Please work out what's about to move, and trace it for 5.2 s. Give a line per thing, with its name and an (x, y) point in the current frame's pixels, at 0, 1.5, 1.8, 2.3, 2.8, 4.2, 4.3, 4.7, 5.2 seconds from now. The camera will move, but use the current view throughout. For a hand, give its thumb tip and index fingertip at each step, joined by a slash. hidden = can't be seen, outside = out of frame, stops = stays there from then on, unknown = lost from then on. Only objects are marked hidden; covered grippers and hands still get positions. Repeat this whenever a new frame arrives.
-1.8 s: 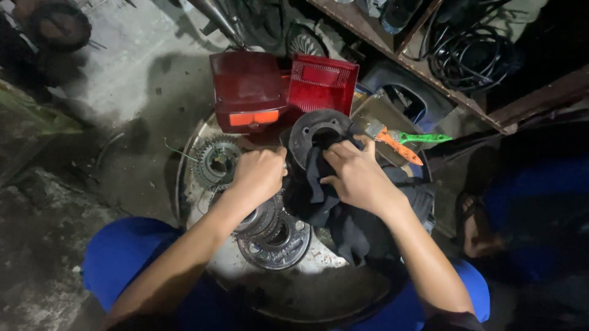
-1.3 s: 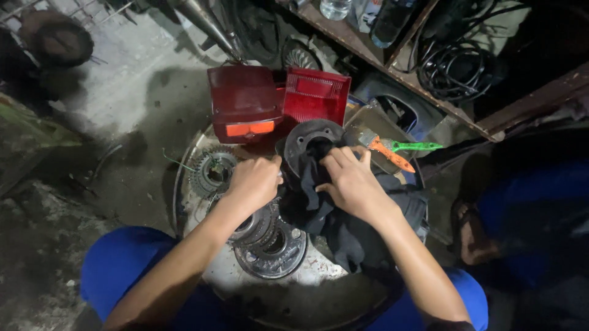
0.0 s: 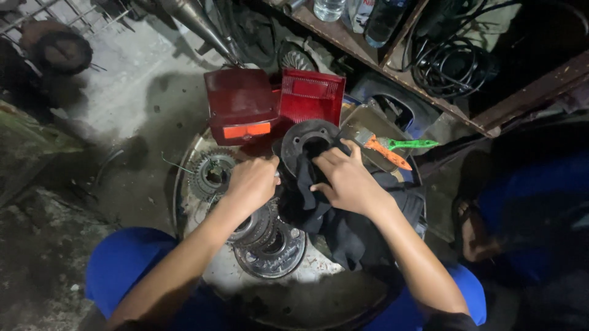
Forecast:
dark grey cloth rag: (346, 213) (347, 211) (346, 210) (344, 213) (348, 214) (349, 213) (347, 212) (345, 211) (352, 201)
right hand: (314, 192)/(316, 164) (312, 192)/(316, 163) (316, 190)/(317, 162) (309, 193)/(315, 162) (316, 199)/(318, 168) (325, 194)/(324, 174) (326, 190)/(325, 173) (327, 176)/(326, 172) (322, 229)/(320, 179)

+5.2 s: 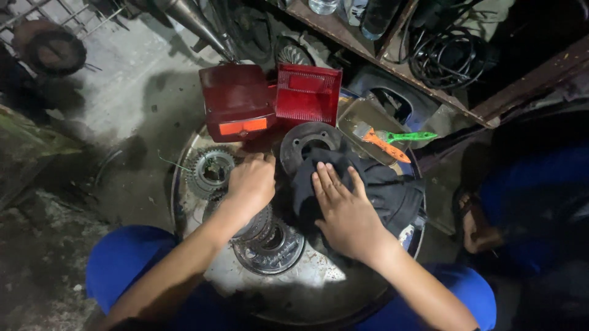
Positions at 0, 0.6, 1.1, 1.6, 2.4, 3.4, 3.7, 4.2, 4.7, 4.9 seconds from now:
dark grey cloth rag: (350, 196) (346, 197) (345, 196) (346, 193) (344, 193) (337, 184) (338, 186) (338, 190) (342, 192) (342, 193)
right hand: (319, 225)/(317, 175) (315, 186)/(315, 156) (303, 200)/(302, 160) (315, 177)/(311, 149) (306, 200)/(308, 158) (303, 148)/(309, 122) (306, 140)/(309, 121) (308, 141)/(311, 120) (313, 203)/(308, 161) (312, 206)/(310, 160)

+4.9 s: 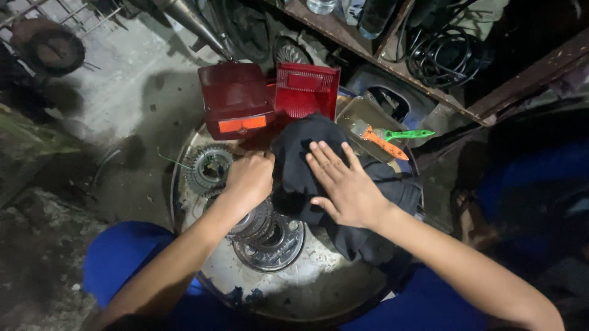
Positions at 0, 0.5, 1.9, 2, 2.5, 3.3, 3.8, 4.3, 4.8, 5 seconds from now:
right hand: (310, 201)/(308, 155) (314, 202)/(307, 163) (320, 224)/(307, 176) (323, 217)/(307, 177) (323, 204)/(311, 175) (324, 203)/(313, 174) (322, 201)/(309, 171) (322, 196)/(310, 157) (303, 205)/(294, 161) (305, 199)/(296, 157)

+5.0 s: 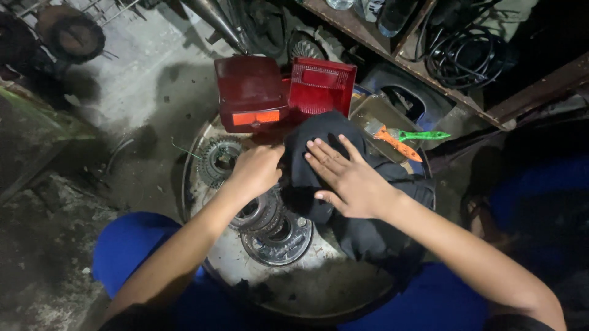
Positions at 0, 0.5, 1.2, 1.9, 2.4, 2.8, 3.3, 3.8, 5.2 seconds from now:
right hand: (315, 197)/(307, 154) (317, 166)/(309, 130) (315, 166)/(310, 131) (317, 212)/(308, 170) (326, 212)/(324, 169) (316, 209)/(309, 165) (324, 225)/(317, 175) (329, 221)/(318, 179) (328, 221)/(320, 178)

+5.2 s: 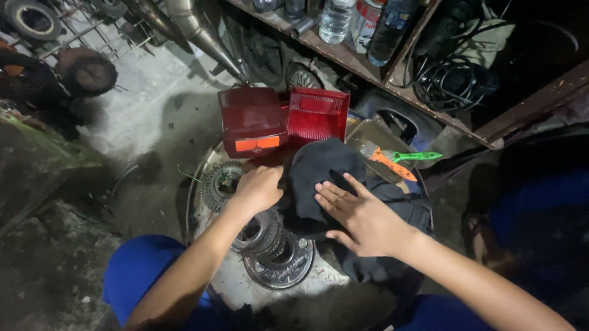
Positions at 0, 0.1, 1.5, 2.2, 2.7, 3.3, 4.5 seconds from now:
right hand: (327, 236)/(318, 195) (335, 234)/(329, 197) (310, 231)/(303, 187) (339, 212)/(336, 179) (309, 192)/(313, 148) (311, 239)/(303, 190) (305, 195)/(310, 151)

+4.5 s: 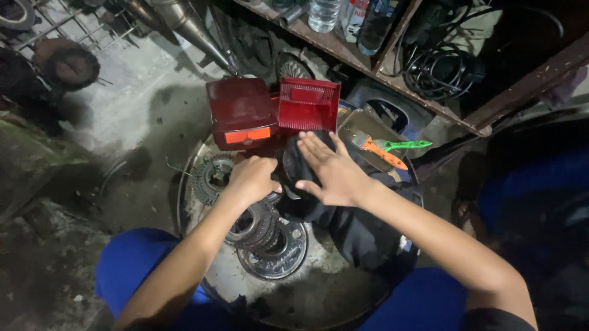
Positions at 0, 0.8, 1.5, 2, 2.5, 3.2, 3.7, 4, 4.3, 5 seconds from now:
dark grey cloth rag: (344, 202) (354, 194) (344, 198) (348, 193) (350, 198) (344, 195) (358, 201) (352, 202) (346, 197) (351, 201)
left hand: (277, 188)/(270, 178) (277, 184)/(274, 166) (276, 192)/(268, 174) (276, 190)/(272, 178) (274, 188)/(271, 179) (273, 191)/(270, 181) (275, 189)/(271, 178) (274, 189)/(271, 181) stops
right hand: (297, 186)/(301, 142) (322, 236)/(322, 184) (300, 192)/(301, 145) (312, 227)/(305, 177) (325, 201)/(328, 154) (298, 224)/(291, 173) (328, 206)/(332, 162) (312, 189)/(317, 148) (291, 201)/(288, 157) (329, 207)/(330, 164)

